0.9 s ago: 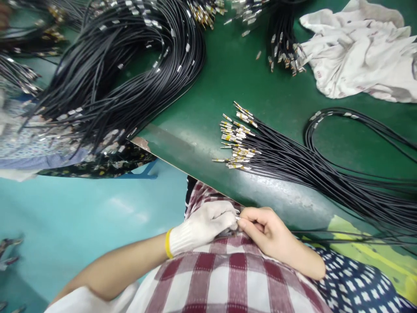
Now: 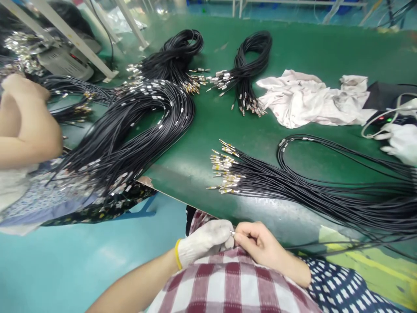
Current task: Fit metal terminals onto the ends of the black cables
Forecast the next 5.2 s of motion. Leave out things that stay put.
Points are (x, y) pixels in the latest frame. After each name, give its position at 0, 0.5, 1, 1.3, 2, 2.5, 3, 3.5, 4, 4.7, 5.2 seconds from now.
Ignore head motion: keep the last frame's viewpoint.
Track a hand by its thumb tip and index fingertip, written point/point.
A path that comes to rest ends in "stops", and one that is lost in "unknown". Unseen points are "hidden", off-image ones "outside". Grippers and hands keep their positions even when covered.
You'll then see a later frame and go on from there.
black cable with metal terminal: (233, 233) (233, 224) (235, 227) (236, 228) (235, 229) hidden hidden hidden hidden hidden hidden
black cable with metal terminal: hidden hidden hidden hidden hidden (233, 192) (234, 197) (234, 216) (240, 228) (238, 236) (239, 233)
left hand: (232, 230)/(227, 244) (233, 216)/(229, 232) (236, 221)/(227, 234) (236, 222)/(228, 238) (237, 223)/(229, 240) (211, 209)/(211, 217) (227, 208)/(226, 215) (228, 219)/(222, 231) (228, 229)/(228, 238) (234, 235)/(233, 247) (238, 226)/(233, 245)
right hand: (233, 233)/(245, 250) (233, 226)/(236, 243) (235, 229)/(239, 245) (236, 229)/(243, 247) (235, 230)/(242, 248) (238, 202)/(240, 200) (252, 195)/(246, 199) (258, 218)/(254, 199) (244, 234)/(251, 247) (238, 237)/(242, 258) (239, 234)/(242, 257)

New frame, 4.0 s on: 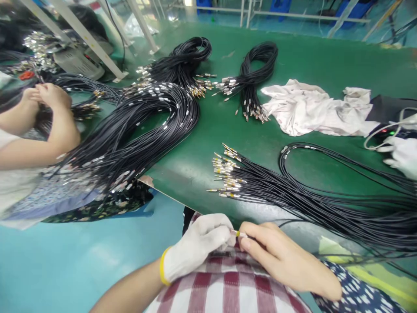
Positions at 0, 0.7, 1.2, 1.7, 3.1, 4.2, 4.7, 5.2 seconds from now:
black cable with metal terminal: (239, 234) (237, 242) (238, 238) (239, 239) (234, 215) hidden hidden hidden
black cable with metal terminal: hidden hidden hidden hidden (230, 195) (227, 206) (227, 207) (226, 211)
left hand: (227, 234)/(227, 244) (232, 240)/(231, 254) (237, 231)/(231, 251) (239, 233)/(230, 250) (232, 210)/(225, 225) (222, 206)/(224, 216) stops
right hand: (243, 240)/(249, 254) (236, 243)/(240, 265) (238, 240)/(239, 264) (238, 240)/(243, 264) (235, 213)/(237, 232) (236, 210)/(234, 208) (230, 208)/(231, 220) (231, 213)/(230, 223)

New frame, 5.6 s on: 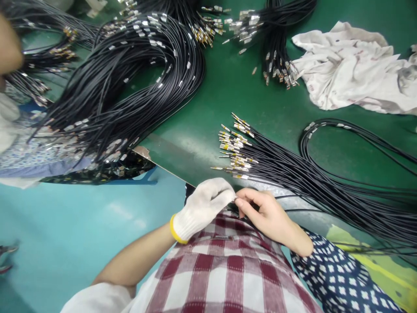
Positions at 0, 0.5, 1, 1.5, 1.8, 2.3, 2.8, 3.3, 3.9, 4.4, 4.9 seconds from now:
black cable with metal terminal: (235, 199) (251, 189) (254, 188) (253, 191) (251, 190) (238, 207) (237, 210) (240, 203) (243, 198) stops
left hand: (230, 191)/(230, 201) (247, 189)/(250, 190) (251, 188)/(253, 191) (248, 191)/(252, 192) (246, 192)/(250, 192) (226, 204)/(228, 215) (231, 208)/(230, 218) (238, 196)/(235, 211) (246, 187)/(241, 206) (245, 188)/(239, 207) (242, 188)/(238, 208)
right hand: (237, 199)/(238, 210) (249, 192)/(248, 205) (253, 190)/(254, 205) (252, 195)/(251, 207) (252, 195)/(253, 211) (242, 207)/(242, 218) (240, 210)/(244, 225) (244, 205)/(244, 216) (246, 202)/(248, 215) stops

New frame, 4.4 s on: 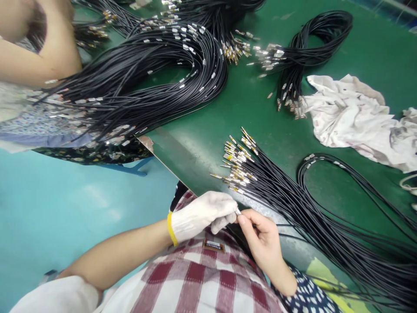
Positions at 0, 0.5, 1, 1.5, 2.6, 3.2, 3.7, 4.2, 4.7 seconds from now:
black cable with metal terminal: (238, 212) (238, 212) (244, 208) (244, 206) hidden hidden hidden hidden hidden
left hand: (241, 202)/(231, 220) (238, 202)/(230, 221) (241, 209)/(244, 209) (242, 209)/(244, 209) (227, 199)/(227, 210) (226, 201)/(228, 209) (227, 204)/(226, 213) (228, 205)/(226, 215) (233, 208)/(231, 217)
right hand: (239, 216)/(238, 231) (238, 215)/(237, 228) (241, 210)/(238, 221) (241, 209)/(236, 223) (247, 210)/(245, 206) (241, 209)/(239, 219) (238, 210)/(236, 220) (235, 209)/(237, 223) (238, 210)/(236, 225)

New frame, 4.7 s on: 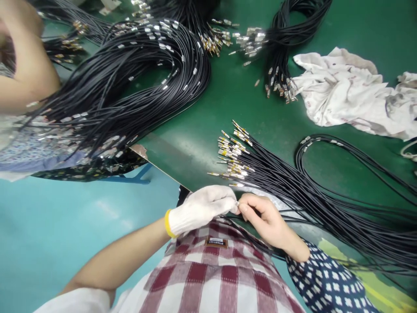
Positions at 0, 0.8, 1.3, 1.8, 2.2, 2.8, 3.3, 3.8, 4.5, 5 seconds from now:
left hand: (234, 202)/(232, 211) (232, 209)/(229, 217) (247, 158)/(264, 179) (245, 158)/(271, 180) (244, 157)/(269, 177) (250, 157)/(270, 181) (251, 153)/(273, 178) (245, 151)/(282, 169) (250, 151)/(278, 174) (249, 150)/(281, 170)
right hand: (239, 204)/(238, 218) (238, 206)/(242, 221) (236, 204)/(234, 217) (233, 203)/(232, 215) (233, 203)/(232, 216) (233, 203)/(232, 217) (232, 202)/(232, 215) (231, 204)/(232, 215) (230, 203)/(230, 215) (229, 202)/(230, 213)

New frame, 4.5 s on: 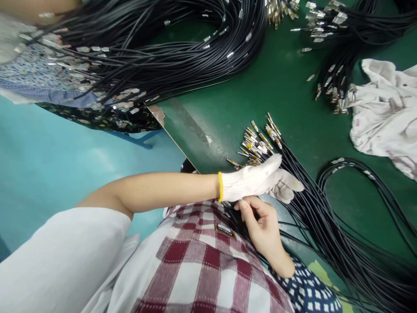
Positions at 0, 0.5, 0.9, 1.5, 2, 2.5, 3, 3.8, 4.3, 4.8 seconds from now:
black cable with metal terminal: (240, 201) (240, 200) (240, 198) (248, 197) (244, 199) (225, 213) (225, 213) hidden hidden hidden
black cable with metal terminal: hidden hidden hidden hidden hidden (250, 186) (249, 185) (235, 198) (233, 202) (235, 198)
left hand: (279, 154)/(304, 190) (279, 153)/(305, 186) (280, 150)/(303, 186) (273, 151)/(298, 184) (270, 141)/(292, 176) (222, 180)/(222, 182) (236, 182)/(237, 172) (226, 189)/(223, 199) (230, 192)/(225, 204) (232, 191)/(227, 201)
right hand: (241, 201)/(236, 212) (241, 200)/(236, 211) (242, 200)/(236, 212) (256, 204)/(242, 209) (250, 208)/(245, 199) (261, 189)/(259, 188) (265, 190)/(264, 192) (238, 201)/(232, 212) (234, 203)/(234, 218) (237, 201)/(232, 215)

